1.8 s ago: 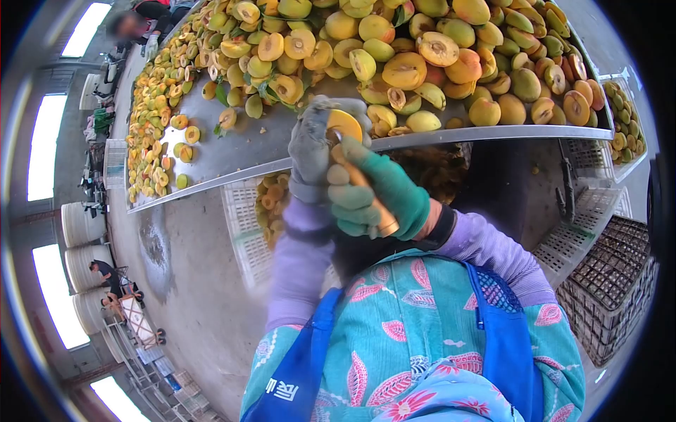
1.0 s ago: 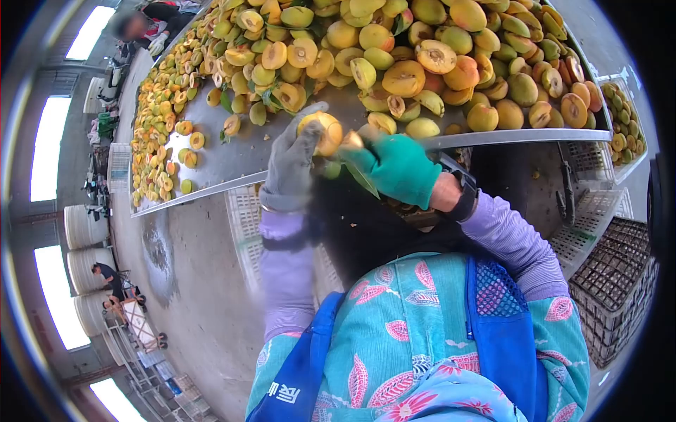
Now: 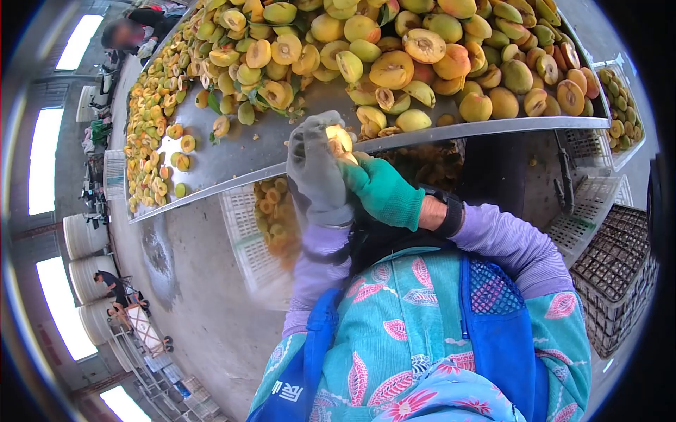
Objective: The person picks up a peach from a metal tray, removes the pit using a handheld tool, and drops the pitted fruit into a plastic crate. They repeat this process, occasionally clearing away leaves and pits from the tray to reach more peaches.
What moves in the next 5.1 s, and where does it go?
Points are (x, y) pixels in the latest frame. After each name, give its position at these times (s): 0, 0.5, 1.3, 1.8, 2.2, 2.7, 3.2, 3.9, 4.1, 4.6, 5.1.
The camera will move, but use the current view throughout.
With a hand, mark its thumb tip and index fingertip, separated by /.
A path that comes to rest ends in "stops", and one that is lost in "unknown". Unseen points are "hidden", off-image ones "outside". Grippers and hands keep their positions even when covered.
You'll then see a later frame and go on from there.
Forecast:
wooden-handled pitting tool: (348, 158) (369, 185) (390, 182) (366, 129) (411, 112) (431, 104) (444, 90) (378, 140) (380, 140) (372, 150) (386, 194)
yellow peach half: hidden hidden hidden (326, 118) (371, 103) (392, 95) (413, 89) (365, 131) (368, 129) (370, 124) (374, 136)
left hand: (306, 124)/(328, 117) (338, 103)/(358, 119) (252, 103)/(242, 84) (330, 129)/(325, 105) (368, 121)/(358, 119) (379, 109)/(378, 119) (388, 167)/(389, 148) (352, 114)/(356, 102) (348, 106)/(362, 99) (351, 100)/(366, 103) (356, 101)/(378, 117)
right hand: (338, 164)/(339, 170) (350, 144)/(354, 175) (374, 142)/(372, 175) (336, 105)/(344, 116) (386, 93)/(378, 104) (398, 95)/(393, 87) (417, 69)/(412, 82) (372, 149)/(390, 150) (372, 150)/(391, 150) (358, 157)/(363, 156) (359, 160)/(363, 186)

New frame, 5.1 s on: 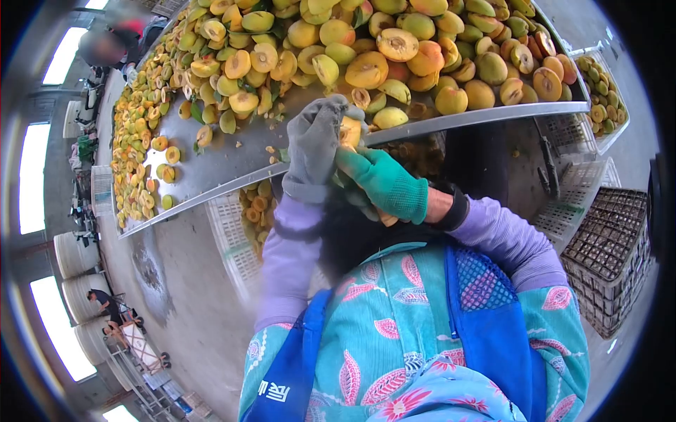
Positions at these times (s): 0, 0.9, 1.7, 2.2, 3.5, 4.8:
wooden-handled pitting tool: (364, 188) (363, 186) (381, 139) (342, 149) hidden (389, 194)
yellow peach half: (350, 133) (228, 221) hidden hidden hidden hidden
yellow-green peach half: (347, 116) (347, 116) (322, 121) (329, 138) (343, 128) (312, 142)
left hand: (330, 100)/(352, 114) (222, 208)/(219, 197) (334, 126)/(325, 105) (317, 131)/(326, 119) (335, 119)/(326, 104) (284, 121)/(302, 116)
right hand: (336, 156)/(342, 181) (343, 154)/(344, 193) (369, 139)/(368, 154) (336, 160)/(350, 158) (340, 165)/(342, 164) (359, 150)/(375, 198)

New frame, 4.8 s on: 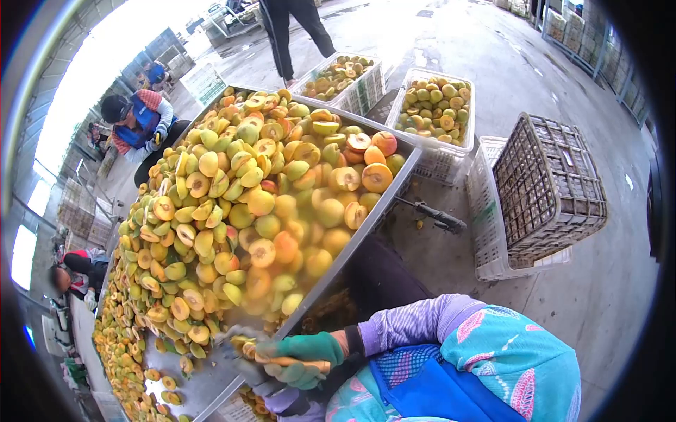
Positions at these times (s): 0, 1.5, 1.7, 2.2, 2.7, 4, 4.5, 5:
wooden-handled pitting tool: (290, 362) (301, 304) (286, 318) (255, 318) (262, 358) (298, 368) (291, 366) (260, 346)
orange-yellow peach half: hidden (261, 322) (261, 322) (243, 330) (241, 362) (272, 337) (243, 387) hidden
left hand: (226, 343)/(234, 336) (234, 308)/(224, 302) (237, 315)/(230, 310) (231, 333)/(227, 316) (231, 367)/(230, 345) (250, 327)/(264, 324) (222, 381)/(229, 372) (229, 345)/(221, 342)
right hand: (259, 349)/(283, 368) (289, 296)/(300, 318) (282, 312)/(294, 333) (242, 308)/(253, 330) (255, 367)/(266, 360) (269, 348)/(281, 368) (271, 351)/(283, 371) (256, 352)/(267, 351)

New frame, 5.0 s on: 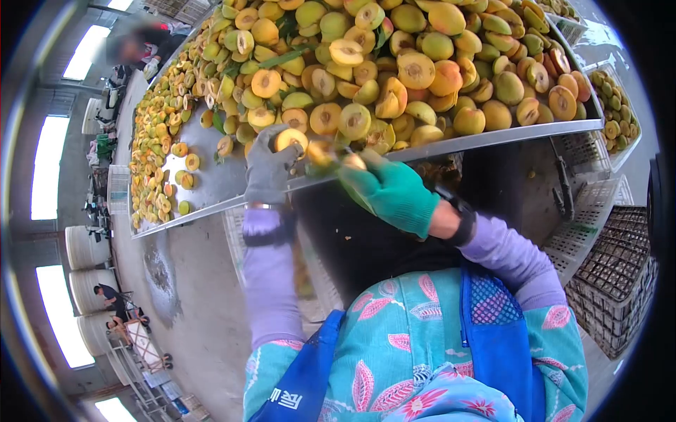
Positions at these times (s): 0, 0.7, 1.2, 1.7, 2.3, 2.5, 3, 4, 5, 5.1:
wooden-handled pitting tool: (355, 165) (369, 174) (379, 185) (381, 218) (392, 218) (392, 214) (364, 238) (356, 171) (368, 166) (371, 163)
yellow peach half: (290, 141) (360, 156) (370, 145) (371, 156) (384, 165) (385, 163) (332, 180) hidden hidden hidden
yellow peach half: hidden hidden hidden hidden hidden hidden hidden (343, 153) (359, 145) (362, 144)
left hand: (304, 143)/(293, 135) (341, 143)/(355, 135) (360, 121)/(368, 126) (355, 130)/(372, 138) (356, 140)/(393, 144) (363, 143)/(396, 152) (288, 164)/(337, 162) (343, 148)/(345, 141) (337, 128)/(359, 129) (339, 123)/(361, 127)
right hand: (348, 170)/(356, 175) (360, 174)/(354, 178) (363, 169)/(359, 185) (362, 169)/(361, 209) (385, 176)/(378, 210) (380, 173)/(374, 211) (351, 203)/(354, 246) (349, 177)/(362, 178) (357, 166)/(355, 179) (361, 161)/(359, 183)

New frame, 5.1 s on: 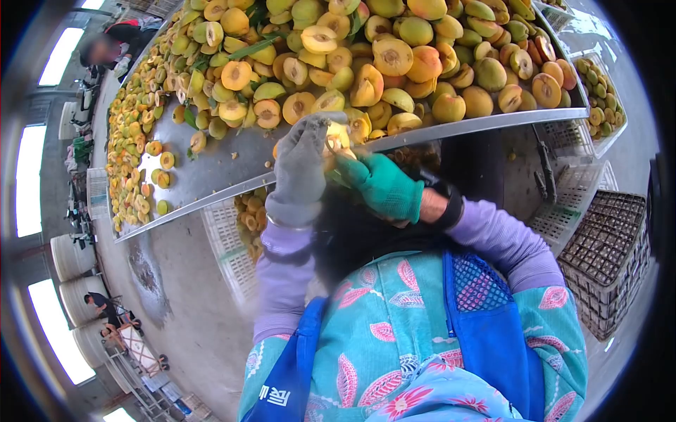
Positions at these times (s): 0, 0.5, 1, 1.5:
wooden-handled pitting tool: (346, 156) (363, 187) (334, 229) (378, 188)
yellow peach half: (337, 137) (348, 132) (304, 169) hidden
left hand: (312, 116)/(336, 119) (336, 104)/(356, 122) (270, 149)/(306, 146) (234, 185)/(229, 186)
right hand: (336, 156)/(335, 177) (349, 141)/(349, 178) (312, 189)/(320, 228) (359, 149)/(360, 175)

